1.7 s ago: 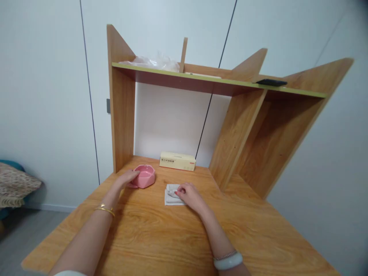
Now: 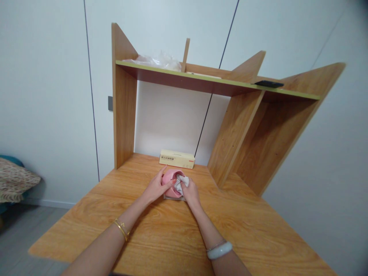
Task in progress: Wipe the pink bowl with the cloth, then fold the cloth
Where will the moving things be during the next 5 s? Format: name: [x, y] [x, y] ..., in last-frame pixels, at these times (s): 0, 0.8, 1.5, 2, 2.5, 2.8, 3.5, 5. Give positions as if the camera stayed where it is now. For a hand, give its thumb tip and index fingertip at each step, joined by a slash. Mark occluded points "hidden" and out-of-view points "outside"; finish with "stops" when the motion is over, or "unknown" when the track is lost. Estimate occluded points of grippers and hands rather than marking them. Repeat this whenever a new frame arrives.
left hand: [174, 182]/[167, 168] [176, 193]/[170, 170] [176, 188]/[169, 168] [176, 192]/[170, 171] [177, 189]/[168, 168] [172, 190]/[169, 167] [176, 188]/[169, 167] [175, 192]/[171, 170]
right hand: [182, 183]/[181, 179] [183, 180]/[191, 167] [182, 180]/[191, 171] stops

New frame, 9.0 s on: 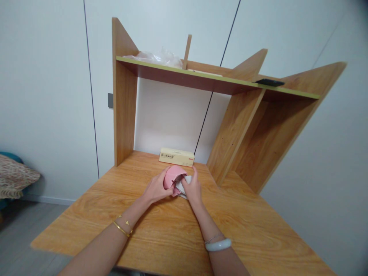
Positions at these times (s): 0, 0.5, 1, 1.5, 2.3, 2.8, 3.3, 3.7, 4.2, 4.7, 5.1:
left hand: [174, 189]/[171, 167] [176, 183]/[168, 163] [172, 186]/[170, 169] [176, 182]/[167, 164] [174, 185]/[170, 165] [174, 184]/[169, 164] [174, 186]/[171, 167] [175, 184]/[168, 165] [173, 185]/[169, 166] [171, 184]/[167, 165] [170, 183]/[164, 166]

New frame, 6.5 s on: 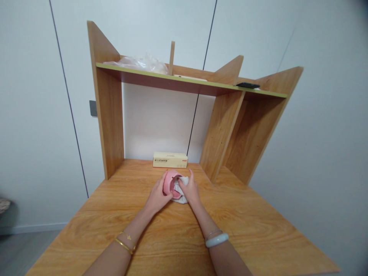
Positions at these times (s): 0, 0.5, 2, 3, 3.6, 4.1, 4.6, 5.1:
pink bowl: [173, 184] [174, 186] [173, 184] [161, 178] [168, 178] [170, 179] [192, 167] [202, 182]
left hand: [170, 193]/[167, 172] [170, 195]/[170, 172] [174, 192]/[166, 173] [159, 179]/[159, 184] [167, 180]/[163, 183] [170, 181]/[165, 185] [175, 193]/[173, 181] [169, 194]/[169, 182]
right hand: [180, 180]/[189, 169] [182, 179]/[190, 167] [182, 179]/[189, 169] [186, 178]/[191, 176] [185, 177]/[183, 173] [182, 174]/[180, 169] [199, 167]/[198, 164] [208, 181]/[207, 181]

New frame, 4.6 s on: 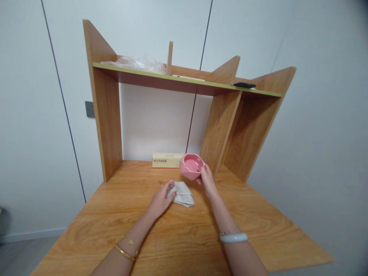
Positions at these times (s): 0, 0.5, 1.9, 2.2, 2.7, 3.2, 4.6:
pink bowl: [191, 166] [201, 181] [204, 182] stops
light grey cloth: [182, 195] [180, 194] [176, 193] [179, 193] [175, 196] [174, 198] [175, 201]
left hand: [175, 193]/[174, 182] [169, 195]/[169, 182] [164, 192]/[163, 184] [164, 192]/[163, 184] [154, 188]/[153, 183] [162, 191]/[165, 193] [166, 194]/[172, 188]
right hand: [199, 167]/[197, 164] [207, 180]/[206, 181] [179, 197]/[179, 186] [186, 187]/[185, 176] [190, 180]/[193, 181] [185, 190]/[187, 178] [173, 187]/[174, 171]

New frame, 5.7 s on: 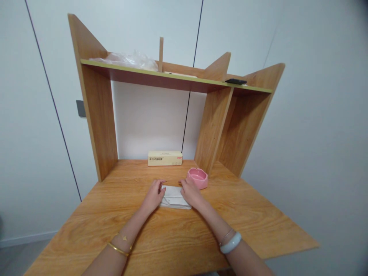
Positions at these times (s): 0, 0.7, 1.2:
light grey cloth: [174, 197] [171, 196] [201, 197]
right hand: [184, 188]/[179, 183] [183, 207]/[178, 199] [219, 202]/[211, 200]

